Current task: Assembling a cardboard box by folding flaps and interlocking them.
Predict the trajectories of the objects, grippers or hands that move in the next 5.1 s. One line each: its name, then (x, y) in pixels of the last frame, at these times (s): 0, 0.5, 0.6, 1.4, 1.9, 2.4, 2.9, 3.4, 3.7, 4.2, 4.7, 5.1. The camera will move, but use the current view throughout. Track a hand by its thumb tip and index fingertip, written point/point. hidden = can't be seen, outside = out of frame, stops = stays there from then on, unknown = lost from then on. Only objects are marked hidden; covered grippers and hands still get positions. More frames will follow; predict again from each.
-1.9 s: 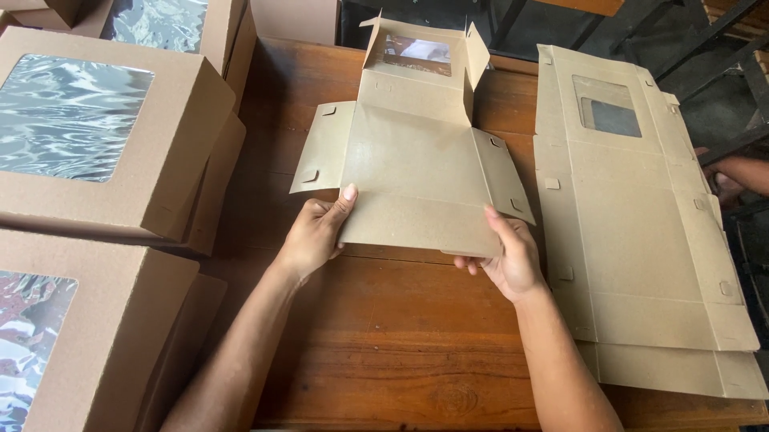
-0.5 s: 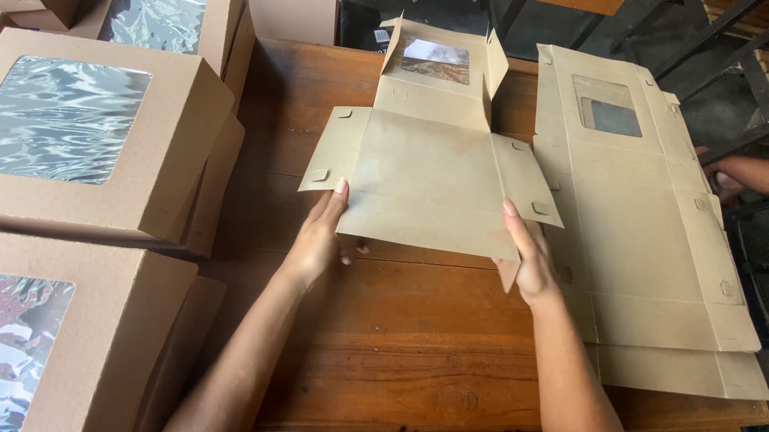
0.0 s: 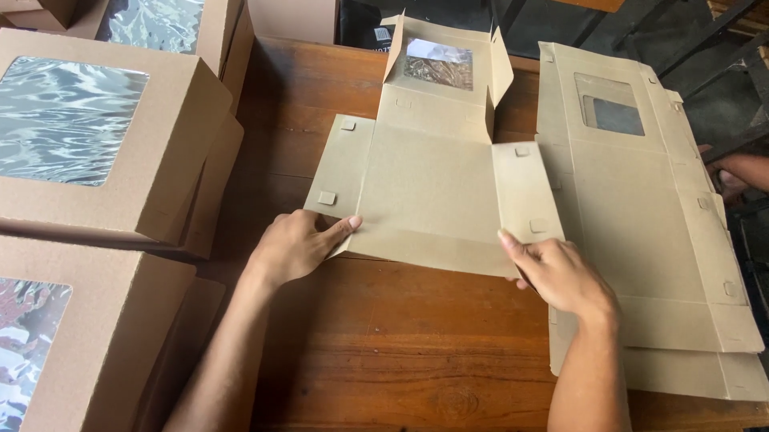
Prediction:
left hand: (356, 222)/(325, 245) (346, 227)/(294, 244) (342, 235)/(285, 227) (343, 211)/(335, 215) (351, 295)/(369, 213) (356, 210)/(346, 192) (363, 206)/(363, 208) (359, 200)/(358, 200) (362, 207)/(355, 195) (359, 207)/(325, 195) (362, 206)/(322, 185) (364, 208)/(329, 179)
right hand: (505, 241)/(514, 290) (508, 314)/(509, 260) (506, 289)/(511, 264) (513, 267)/(527, 240) (495, 325)/(482, 249) (509, 281)/(504, 232) (487, 236)/(483, 249) (492, 219)/(492, 217) (495, 219)/(483, 225) (496, 216)/(525, 208) (491, 216)/(523, 210) (498, 211)/(533, 205)

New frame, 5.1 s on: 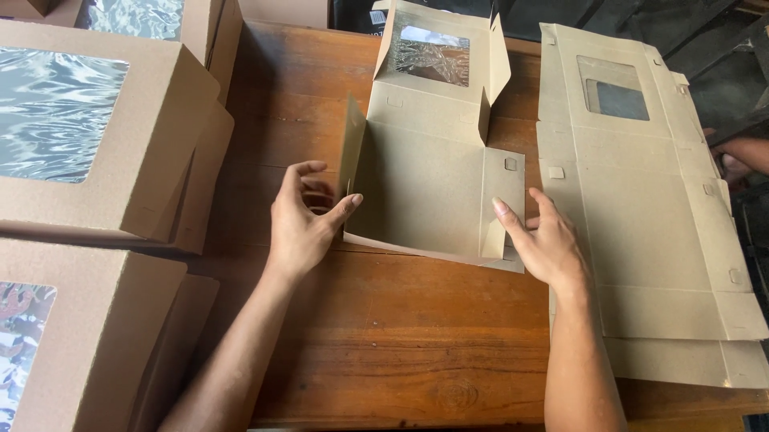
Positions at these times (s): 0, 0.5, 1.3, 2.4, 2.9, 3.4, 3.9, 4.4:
brown cardboard box with window lid: (425, 156) (427, 157) (384, 169) (362, 159) (357, 147) stops
left hand: (359, 200)/(323, 170) (359, 201)/(349, 209) (312, 231)/(302, 246) (424, 259)/(422, 280) (410, 245)/(410, 240) (408, 241)/(411, 240) (423, 247)/(419, 237) (417, 247)/(416, 240)
right hand: (498, 201)/(534, 194) (506, 204)/(545, 193) (471, 242)/(468, 235) (434, 226)/(447, 242) (431, 239)/(432, 213) (433, 239)/(428, 208) (431, 242)/(431, 210) (427, 241)/(427, 208)

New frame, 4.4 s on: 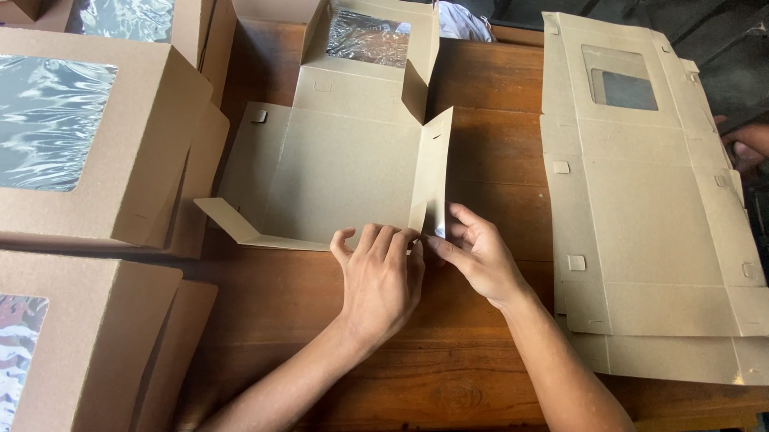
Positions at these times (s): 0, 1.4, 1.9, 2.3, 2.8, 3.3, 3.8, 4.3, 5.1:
left hand: (415, 248)/(414, 240) (417, 252)/(416, 248) (418, 252)/(419, 248) (415, 253)/(423, 241) (423, 252)/(427, 238) (429, 255)/(433, 238) (422, 256)/(433, 233) (418, 252)/(429, 236) (426, 268)/(433, 261)
right hand: (425, 241)/(425, 207) (422, 240)/(424, 211) (432, 240)/(433, 212) (440, 238)/(440, 212) (444, 233)/(449, 209) (447, 227)/(444, 209) (430, 255)/(443, 209) (432, 257)/(441, 207) (430, 298)/(428, 246)

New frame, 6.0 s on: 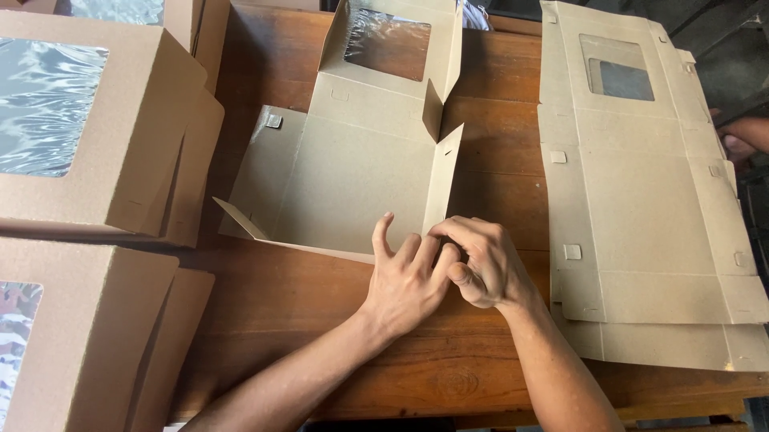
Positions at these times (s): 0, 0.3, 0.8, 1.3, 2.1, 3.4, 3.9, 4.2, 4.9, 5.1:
brown cardboard box with window lid: (364, 150) (364, 154) (413, 143) (425, 133) (433, 136) (439, 136) (438, 140) (431, 139) (408, 154) (408, 153)
left hand: (433, 258)/(443, 256) (443, 264)/(447, 260) (334, 197)/(333, 184) (321, 198)/(300, 209) (354, 203)/(339, 224) (362, 199)/(374, 216) (374, 193)/(369, 211) (343, 201)/(342, 196) (303, 173)/(294, 183) (313, 173)/(300, 187)
right hand: (451, 276)/(424, 234) (446, 285)/(426, 248) (496, 209)/(500, 209) (516, 184)/(525, 169) (412, 229)/(428, 235) (389, 247)/(408, 221) (396, 245)/(400, 233) (409, 255)/(426, 236) (452, 229)/(456, 217) (383, 214)/(383, 192)

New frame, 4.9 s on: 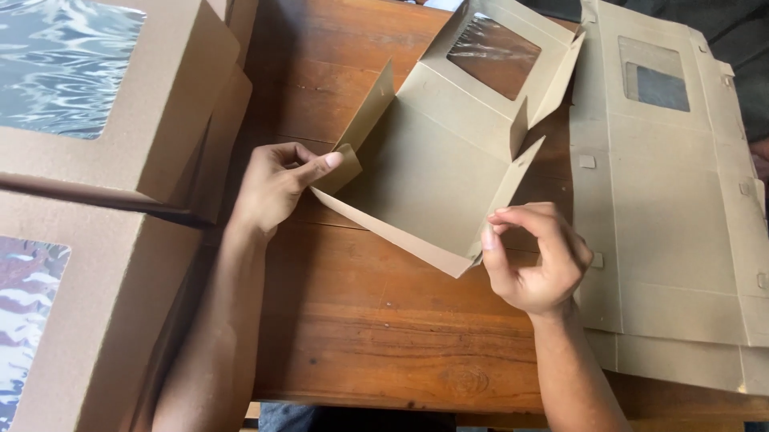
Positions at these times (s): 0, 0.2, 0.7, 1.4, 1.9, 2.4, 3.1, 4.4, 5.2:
brown cardboard box with window lid: (447, 146) (443, 146) (449, 145) (463, 146) (463, 144) stops
left hand: (335, 158)/(324, 167) (345, 159)/(329, 172) (343, 161)/(333, 178) (362, 172)/(355, 191) (351, 162)/(357, 189) (357, 177)/(358, 191) (359, 177)/(359, 190) (356, 178)/(361, 181) (345, 163)/(350, 177)
right hand: (490, 227)/(495, 215) (418, 206)/(422, 184) (366, 221)/(343, 193) (349, 223)/(359, 201) (372, 217)/(350, 196) (371, 218)/(349, 189) (346, 228)/(348, 197) (346, 255)/(346, 187) (345, 264)/(348, 185)

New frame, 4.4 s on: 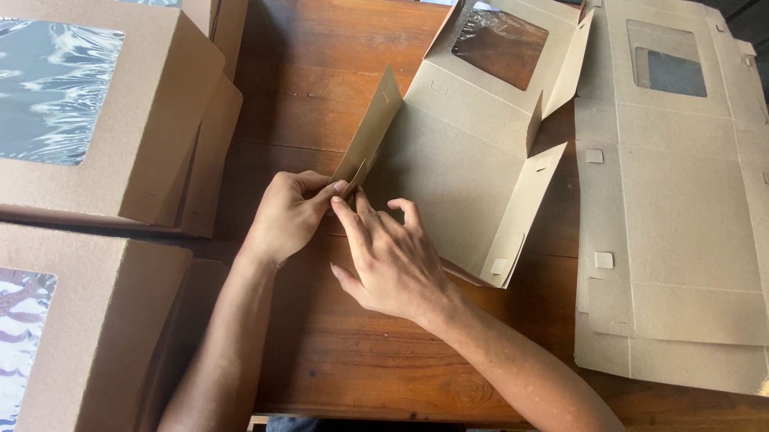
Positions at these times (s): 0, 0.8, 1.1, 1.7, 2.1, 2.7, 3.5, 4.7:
left hand: (345, 186)/(351, 188) (332, 171)/(339, 185) (333, 171)/(342, 185) (342, 168)/(346, 202) (365, 184)/(357, 203) (357, 185)/(343, 197) (330, 186)/(324, 183) (321, 196)/(314, 195)
right hand: (336, 266)/(332, 197) (335, 276)/(333, 196) (343, 285)/(337, 194) (342, 295)/(334, 198) (353, 282)/(373, 253) (392, 253)/(397, 150) (548, 172)/(560, 133) (519, 224)/(536, 172)

